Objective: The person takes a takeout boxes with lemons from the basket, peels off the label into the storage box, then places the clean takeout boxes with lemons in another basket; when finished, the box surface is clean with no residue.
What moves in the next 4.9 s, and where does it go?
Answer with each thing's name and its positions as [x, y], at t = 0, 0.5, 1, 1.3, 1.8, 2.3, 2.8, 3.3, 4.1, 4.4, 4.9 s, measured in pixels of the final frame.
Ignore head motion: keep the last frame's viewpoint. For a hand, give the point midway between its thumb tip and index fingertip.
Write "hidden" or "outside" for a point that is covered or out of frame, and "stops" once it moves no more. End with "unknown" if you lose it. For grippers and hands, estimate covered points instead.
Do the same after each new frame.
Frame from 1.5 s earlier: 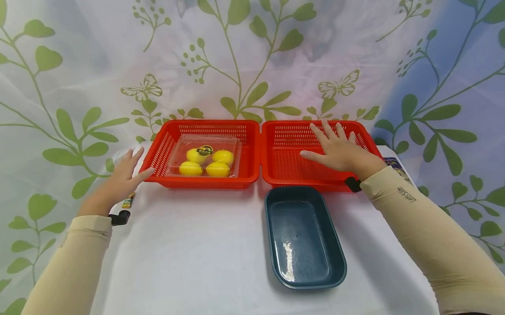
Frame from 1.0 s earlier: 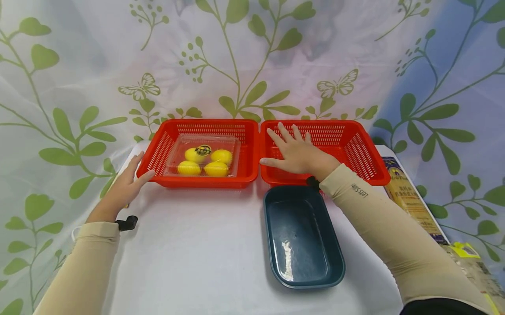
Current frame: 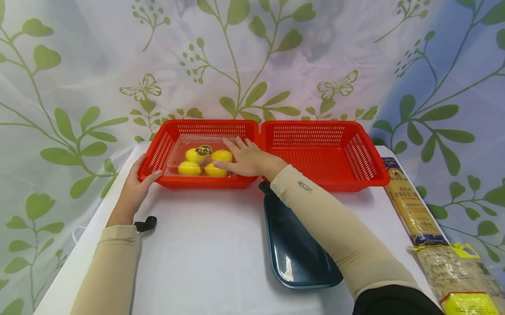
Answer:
black and gold label sticker: [204, 151] [204, 151] [204, 151] [204, 150] [204, 151] [202, 151] [202, 149] [203, 144] [204, 142] stops
right hand: [222, 152] [215, 150] [222, 146] [224, 148] [225, 148] [225, 148] [225, 148] [227, 144] [229, 141] stops

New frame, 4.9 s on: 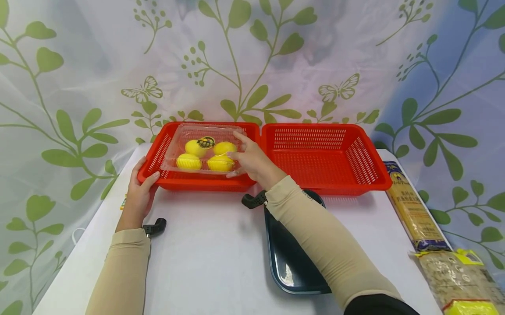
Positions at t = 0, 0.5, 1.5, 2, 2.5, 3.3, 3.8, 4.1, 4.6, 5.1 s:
clear plastic box of lemons: [204, 151] [201, 152] [198, 155] [195, 163] [193, 167] [193, 181] [198, 192] [196, 200] [201, 214] [203, 226]
black and gold label sticker: [206, 142] [203, 142] [199, 143] [196, 152] [194, 158] [194, 170] [198, 181] [196, 188] [201, 202] [203, 214]
right hand: [232, 142] [231, 142] [231, 142] [230, 149] [229, 154] [231, 167] [235, 177] [234, 184] [239, 197] [240, 209]

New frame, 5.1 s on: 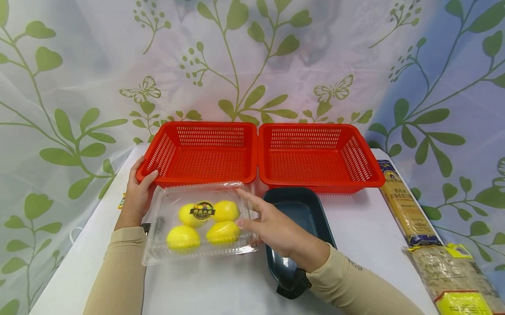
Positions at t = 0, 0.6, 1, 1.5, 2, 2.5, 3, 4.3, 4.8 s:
black and gold label sticker: [203, 211] [205, 218] stops
left hand: [153, 163] [152, 163] [152, 163] [152, 163] [148, 162] [135, 168] [164, 217] [185, 221] unknown
right hand: [239, 206] [239, 213] [238, 216] stops

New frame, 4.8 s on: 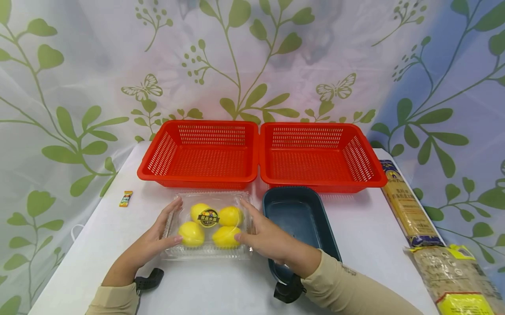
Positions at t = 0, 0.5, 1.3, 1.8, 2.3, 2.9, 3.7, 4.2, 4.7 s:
black and gold label sticker: [208, 218] [208, 218] [208, 218] [207, 217] [206, 218] [207, 220] [202, 223] [225, 213] [257, 205]
right hand: [239, 217] [243, 211] [220, 212] [211, 215] [212, 218] [215, 213] [208, 218] [234, 207] [267, 200]

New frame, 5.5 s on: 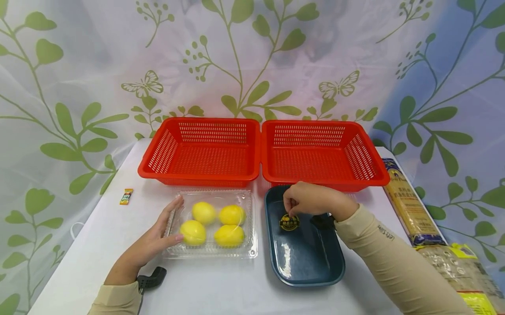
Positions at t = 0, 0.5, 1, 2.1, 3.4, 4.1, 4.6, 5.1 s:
black and gold label sticker: [290, 222] [294, 233] stops
right hand: [294, 216] [297, 226] [294, 220] [302, 199] [366, 182] stops

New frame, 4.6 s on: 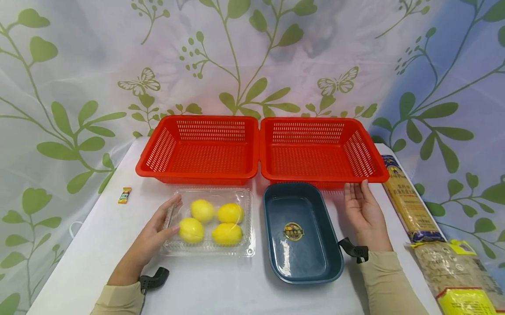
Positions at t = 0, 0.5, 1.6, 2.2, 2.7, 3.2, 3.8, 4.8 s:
clear plastic box of lemons: [209, 222] [210, 222] [203, 214] [212, 194] [234, 166] [260, 148] [308, 142] [315, 153]
left hand: [183, 211] [180, 208] [161, 203] [168, 182] [188, 156] [217, 134] [275, 121] [295, 131]

